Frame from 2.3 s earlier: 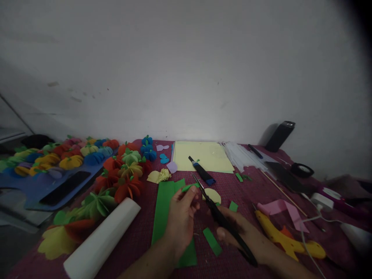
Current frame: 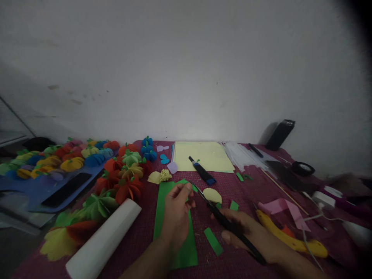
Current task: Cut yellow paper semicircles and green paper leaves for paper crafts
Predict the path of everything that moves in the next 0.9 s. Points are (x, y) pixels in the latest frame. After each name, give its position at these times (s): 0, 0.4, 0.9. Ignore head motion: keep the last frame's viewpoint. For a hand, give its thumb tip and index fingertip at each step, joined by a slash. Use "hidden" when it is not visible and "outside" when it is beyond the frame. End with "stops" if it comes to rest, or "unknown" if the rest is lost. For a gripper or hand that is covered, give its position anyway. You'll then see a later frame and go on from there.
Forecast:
black-handled scissors: (223, 220) (223, 220) (223, 212)
right hand: (222, 234)/(213, 224) (222, 233)/(210, 220) (220, 224)/(213, 216)

